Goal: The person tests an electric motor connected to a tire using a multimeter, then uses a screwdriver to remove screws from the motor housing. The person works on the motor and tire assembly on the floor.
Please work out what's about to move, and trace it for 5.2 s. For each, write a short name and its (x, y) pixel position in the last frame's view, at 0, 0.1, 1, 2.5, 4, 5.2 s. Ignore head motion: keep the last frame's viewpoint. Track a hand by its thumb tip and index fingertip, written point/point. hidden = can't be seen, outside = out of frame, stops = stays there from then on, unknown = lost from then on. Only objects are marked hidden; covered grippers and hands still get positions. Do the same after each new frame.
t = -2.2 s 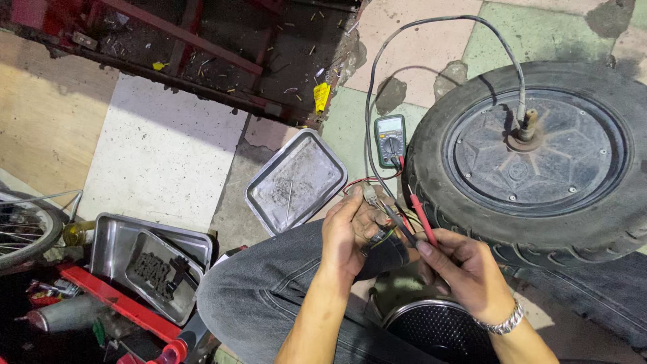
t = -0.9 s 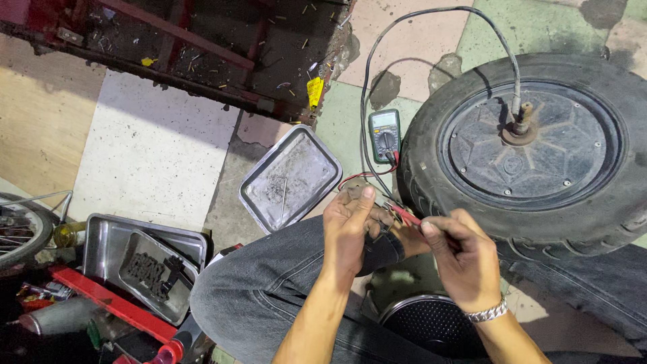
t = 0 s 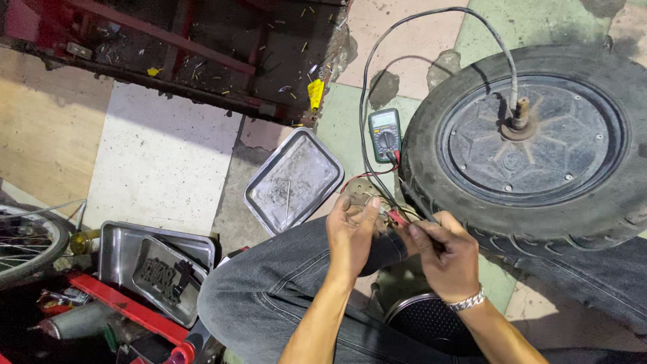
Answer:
motor cable with white connector: (376, 208) (377, 208) (362, 187) (399, 219) (404, 212) (404, 207)
black multimeter probe: (433, 239) (433, 240) (496, 233) (458, 246) (423, 228) (424, 223)
red multimeter probe: (400, 220) (401, 221) (376, 230) hidden hidden hidden
left hand: (378, 200)/(374, 197) (376, 199)/(373, 192) (365, 193)/(371, 182) (395, 233)/(397, 212) (380, 152)/(383, 144) (387, 146)/(390, 142)
right hand: (411, 229)/(410, 222) (413, 227)/(413, 221) (492, 187)/(485, 210) (440, 245)/(454, 234) (410, 220)/(406, 213) (410, 216)/(406, 214)

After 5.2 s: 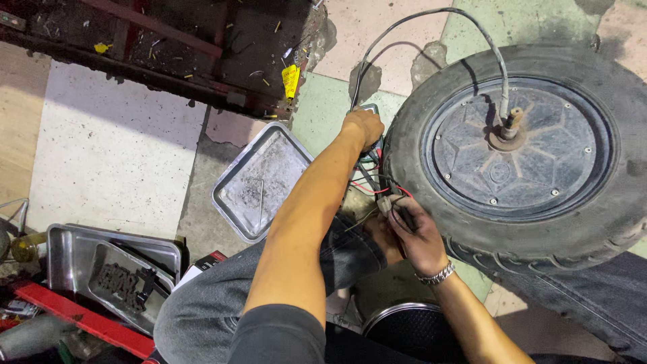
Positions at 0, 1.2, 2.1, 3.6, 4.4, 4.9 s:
motor cable with white connector: (384, 204) (370, 215) stops
black multimeter probe: (403, 220) (430, 230) (422, 236) stops
left hand: (367, 137)/(370, 132) (376, 221)/(374, 200) (376, 225)/(378, 198) stops
right hand: (389, 214)/(385, 211) (412, 229)/(416, 216) (400, 230)/(403, 217) stops

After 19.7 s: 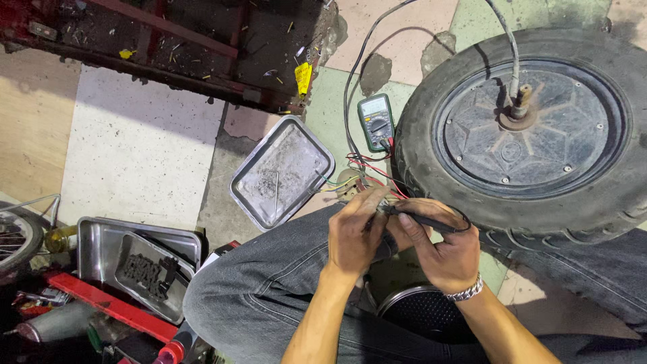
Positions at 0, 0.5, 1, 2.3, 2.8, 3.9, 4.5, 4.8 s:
motor cable with white connector: (384, 206) (384, 206) (384, 207) (384, 207) (382, 189) (388, 199) stops
black multimeter probe: (426, 220) (426, 221) (426, 220) (426, 220) (445, 215) (435, 218) stops
right hand: (402, 217)/(403, 206) (402, 217)/(402, 206) (404, 217)/(406, 205) (404, 215)/(405, 207) (423, 209)/(422, 198) (407, 216)/(410, 205) stops

